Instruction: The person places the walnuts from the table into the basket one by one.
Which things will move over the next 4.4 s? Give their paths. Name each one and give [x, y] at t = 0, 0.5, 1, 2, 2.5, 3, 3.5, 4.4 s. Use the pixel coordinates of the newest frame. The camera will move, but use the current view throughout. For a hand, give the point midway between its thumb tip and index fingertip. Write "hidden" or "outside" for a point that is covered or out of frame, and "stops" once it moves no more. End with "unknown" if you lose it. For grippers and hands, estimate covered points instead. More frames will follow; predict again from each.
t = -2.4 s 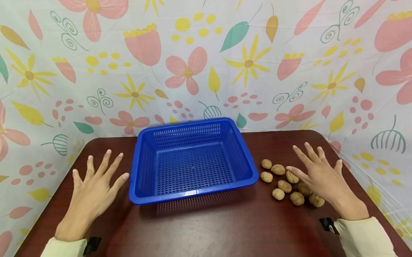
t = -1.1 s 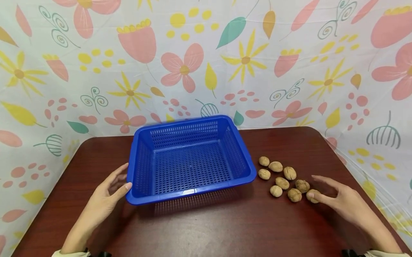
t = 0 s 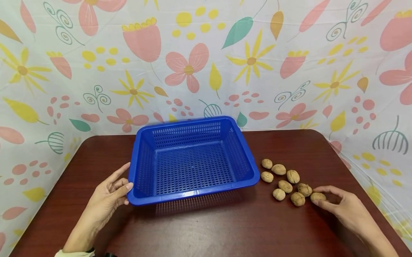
light brown walnut: [318, 198] [308, 177] [259, 154] [173, 150] [158, 170] [163, 180] [164, 183] [162, 183]
left hand: [138, 173] [139, 173] [138, 173] [139, 173] [138, 174] [139, 171] [140, 169] [142, 163]
right hand: [320, 196] [311, 176] [261, 154] [178, 152] [163, 171] [167, 180] [168, 183] [221, 149]

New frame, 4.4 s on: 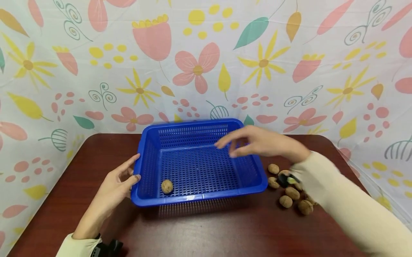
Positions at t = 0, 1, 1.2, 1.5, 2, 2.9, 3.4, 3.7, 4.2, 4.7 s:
dark mottled walnut: [313, 198] [313, 198] [313, 198] [313, 198] [313, 198] [322, 195] [312, 174] [283, 151] [220, 137] [179, 147]
right hand: [229, 153] [343, 202] [336, 202] [327, 202] [320, 197] [327, 193] [317, 171] [288, 149] [225, 137] [184, 145]

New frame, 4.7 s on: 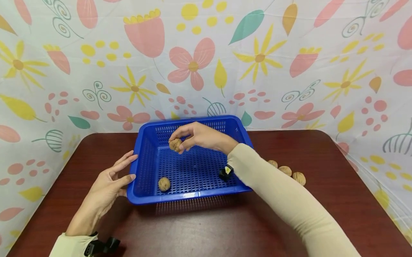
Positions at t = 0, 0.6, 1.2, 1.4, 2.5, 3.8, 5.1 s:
dark mottled walnut: [176, 145] [165, 162] [162, 168] stops
pale tan walnut: [299, 178] [299, 178] [299, 178] [299, 178] [299, 178] [299, 176] [211, 124]
right hand: [181, 144] [169, 162] [166, 167] [169, 158] [314, 170] [305, 175] [217, 123]

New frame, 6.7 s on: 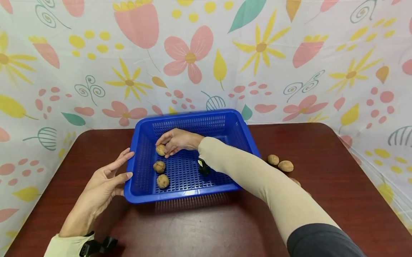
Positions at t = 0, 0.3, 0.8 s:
right hand: [166, 148] [165, 147] [195, 128]

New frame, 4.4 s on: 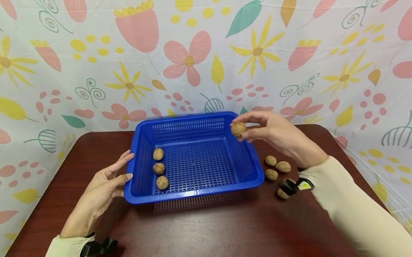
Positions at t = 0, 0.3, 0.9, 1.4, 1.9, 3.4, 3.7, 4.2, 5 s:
darker brown walnut: [238, 129] [208, 129] [179, 150] [176, 170] [178, 178] [176, 183] stops
right hand: [243, 131] [214, 129] [185, 150] [182, 171] [184, 178] [292, 151] [300, 161] [292, 165] [294, 160]

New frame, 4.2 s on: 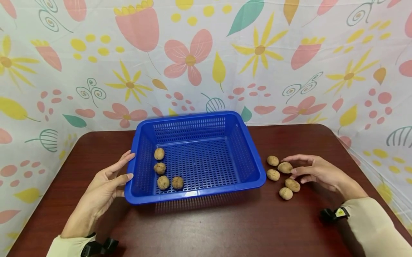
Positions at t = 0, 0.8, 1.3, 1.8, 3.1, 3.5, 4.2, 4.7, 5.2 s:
oval tan walnut: [285, 168] [290, 162] [286, 149] [257, 140] [179, 157] [178, 165] stops
right hand: [294, 166] [297, 160] [293, 146] [262, 137] [184, 157] [183, 164] [185, 152] [249, 131] [311, 165]

